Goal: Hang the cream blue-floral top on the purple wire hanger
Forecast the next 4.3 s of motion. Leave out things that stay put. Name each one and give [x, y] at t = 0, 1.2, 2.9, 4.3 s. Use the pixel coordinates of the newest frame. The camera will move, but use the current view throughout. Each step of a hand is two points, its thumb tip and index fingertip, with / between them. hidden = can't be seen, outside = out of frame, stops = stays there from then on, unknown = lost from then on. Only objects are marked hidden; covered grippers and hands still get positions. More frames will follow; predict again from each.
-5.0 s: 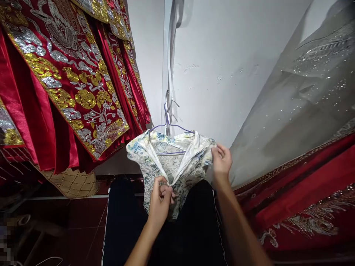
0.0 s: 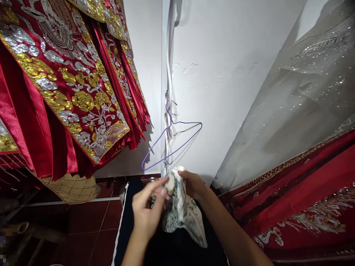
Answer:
cream blue-floral top: [179, 205] [167, 182] [170, 170] [166, 164]
purple wire hanger: [172, 134] [172, 134] [171, 128] [187, 121]
left hand: [174, 195]/[174, 181] [135, 172]/[133, 176] [143, 142]/[140, 142] unknown
right hand: [176, 174]/[171, 183] [193, 155]/[189, 155] [225, 132]/[204, 139] [199, 148]/[206, 134]

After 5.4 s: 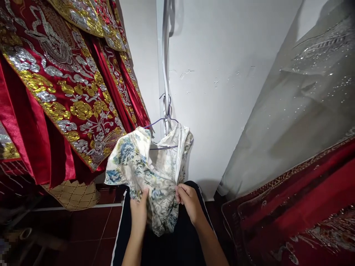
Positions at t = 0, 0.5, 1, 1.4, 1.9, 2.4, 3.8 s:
cream blue-floral top: [156, 177] [174, 166] [162, 166] [164, 164] [168, 163] [169, 173] [165, 195]
left hand: [146, 188]/[140, 183] [172, 192]/[172, 191] [173, 201]/[175, 207] [173, 160]/[176, 152] [150, 121]/[152, 123] [126, 171]/[128, 161] [150, 203]/[150, 212]
right hand: [174, 186]/[177, 198] [169, 192]/[169, 204] [181, 134]/[179, 141] [181, 132]/[178, 139] [168, 153]/[166, 160] [175, 191]/[176, 202] [177, 155]/[178, 156]

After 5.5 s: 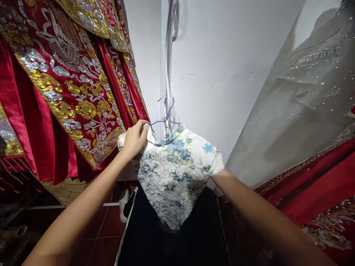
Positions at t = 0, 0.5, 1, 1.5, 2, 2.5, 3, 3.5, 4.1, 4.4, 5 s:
cream blue-floral top: [173, 174] [178, 166] [170, 219] [163, 192] [167, 162] [168, 164] [167, 167] [169, 173] [171, 166] [170, 161] [176, 169]
purple wire hanger: [165, 124] [170, 119] [169, 162] [153, 159] [160, 121] [161, 124] [158, 125] [165, 131] [171, 128] stops
left hand: [148, 128]/[148, 126] [146, 126]/[146, 125] [162, 150]/[172, 164] [144, 132]/[153, 150] [158, 158]/[160, 143] [169, 175]/[167, 180] [172, 182]/[169, 186] [172, 197]/[174, 206] [177, 193]/[181, 188] [176, 179]/[173, 184] [175, 135]/[170, 136]

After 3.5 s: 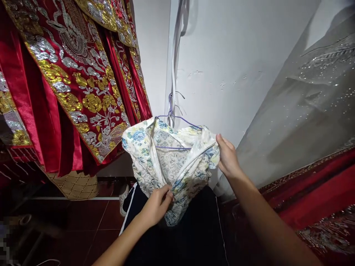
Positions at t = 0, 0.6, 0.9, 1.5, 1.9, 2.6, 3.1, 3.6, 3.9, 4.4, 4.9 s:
cream blue-floral top: [172, 170] [174, 164] [173, 158] [180, 166] [177, 167] [176, 166] [182, 160] [179, 166] [155, 177] [168, 195] [177, 213]
left hand: [174, 194]/[175, 203] [180, 191]/[183, 185] [179, 177]/[175, 181] [180, 132]/[175, 133] [178, 145]/[174, 136] [177, 147]/[166, 131] [179, 161]/[180, 145] [163, 140]/[164, 133] [132, 160]/[131, 153] [196, 202]/[202, 212] outside/[217, 253]
right hand: [219, 138]/[215, 139] [171, 194]/[175, 195] [175, 187]/[179, 192] [189, 179]/[188, 175] [186, 130]/[182, 136] [179, 146]/[176, 150] [228, 114]/[223, 118] [225, 179]/[223, 178] [204, 182]/[205, 178] [185, 191]/[179, 197] [207, 192]/[177, 174]

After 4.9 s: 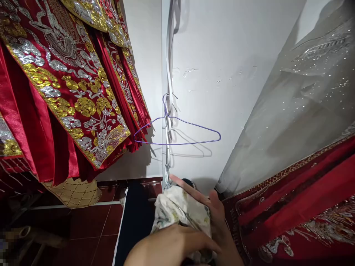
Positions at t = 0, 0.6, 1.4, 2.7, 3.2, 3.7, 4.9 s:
cream blue-floral top: [180, 214] [187, 201] [171, 188] [175, 166] [186, 159] [178, 164] [169, 162]
purple wire hanger: [173, 129] [173, 129] [173, 129] [171, 121] [168, 116] [166, 120] [188, 119]
left hand: outside/[225, 253] [173, 215]/[174, 205] [161, 188]/[159, 193] [146, 136]/[149, 131] [149, 121]/[148, 126] [144, 131]/[141, 136] unknown
right hand: [210, 191]/[178, 173] [199, 171]/[196, 149] [174, 146]/[172, 146] [204, 128]/[205, 119] unknown

